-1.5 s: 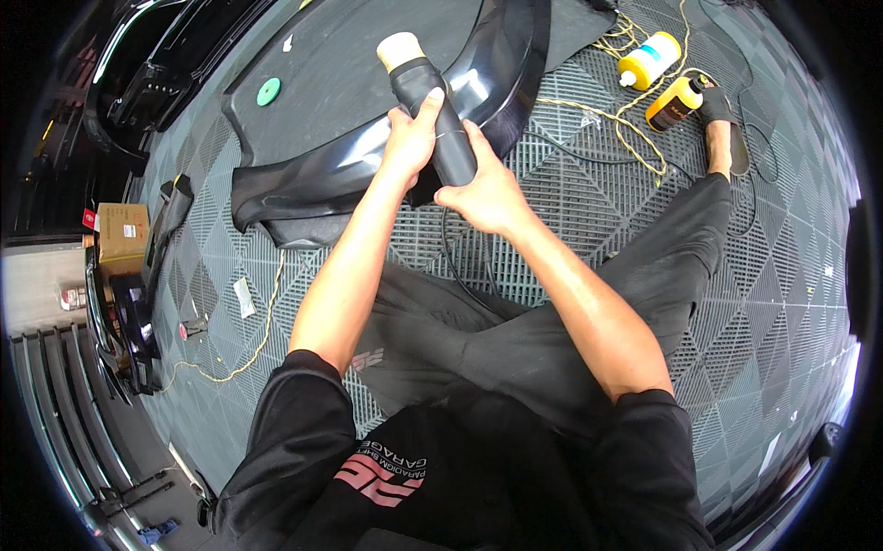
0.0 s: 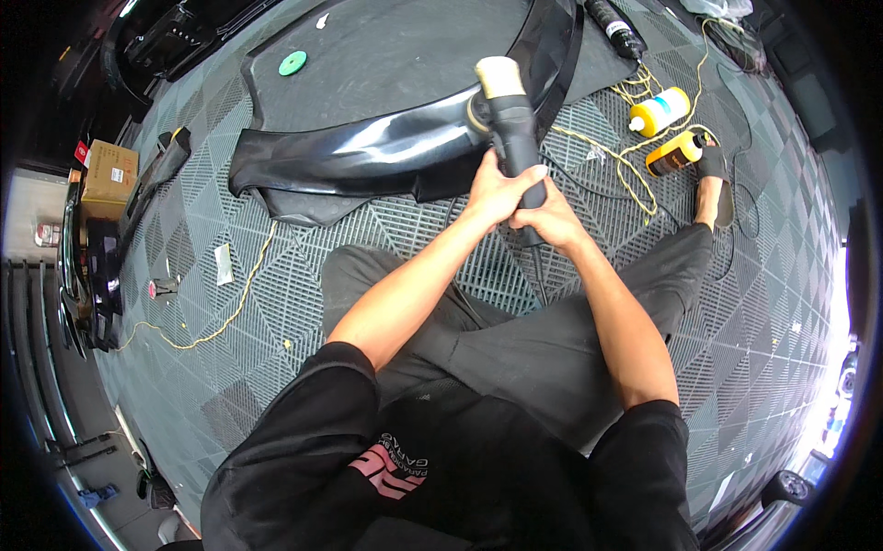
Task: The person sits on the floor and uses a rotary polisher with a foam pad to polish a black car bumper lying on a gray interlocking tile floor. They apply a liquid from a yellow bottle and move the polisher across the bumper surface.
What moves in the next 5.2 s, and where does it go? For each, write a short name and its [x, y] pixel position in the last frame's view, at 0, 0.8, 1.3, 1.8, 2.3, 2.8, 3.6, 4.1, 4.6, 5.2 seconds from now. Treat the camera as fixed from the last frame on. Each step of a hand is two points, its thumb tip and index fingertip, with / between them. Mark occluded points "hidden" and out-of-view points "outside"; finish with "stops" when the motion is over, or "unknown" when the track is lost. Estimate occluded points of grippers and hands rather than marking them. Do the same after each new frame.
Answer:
black rotary polisher with foam pad: [515, 138] [546, 125] [597, 116] [589, 133] [553, 168] [487, 200] [534, 151] [593, 73] [569, 66] [473, 142]
left hand: [541, 169]/[515, 150] [567, 160]/[533, 131] [603, 160]/[577, 130] [587, 181]/[569, 143] [534, 220]/[526, 179] [454, 250]/[451, 201] [522, 206]/[502, 166] [536, 189]/[532, 166] [498, 220]/[497, 203] [456, 244]/[458, 233]
right hand: [513, 222]/[520, 185] [545, 111]/[542, 118] [610, 101]/[599, 107] [611, 127]/[590, 127] [576, 159]/[558, 157] [504, 189]/[488, 191] [503, 154]/[528, 142] [577, 61]/[583, 65] [542, 60]/[568, 53] [453, 161]/[478, 106]

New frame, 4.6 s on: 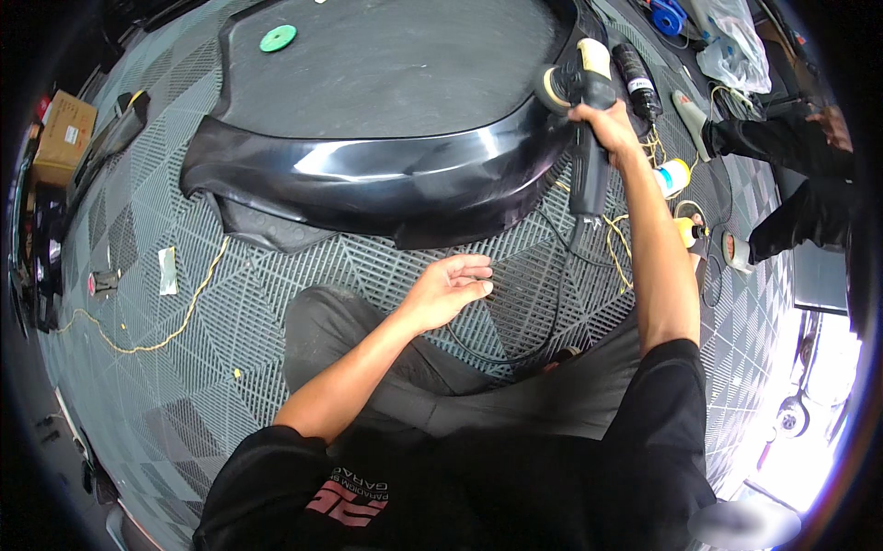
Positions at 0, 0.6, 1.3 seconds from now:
black rotary polisher with foam pad: [593, 124] [481, 197] [641, 272]
left hand: [489, 287]/[487, 261] [441, 309]/[439, 288] [603, 371]/[592, 314]
right hand: [570, 111]/[593, 106] [456, 218]/[493, 153] [690, 258]/[638, 223]

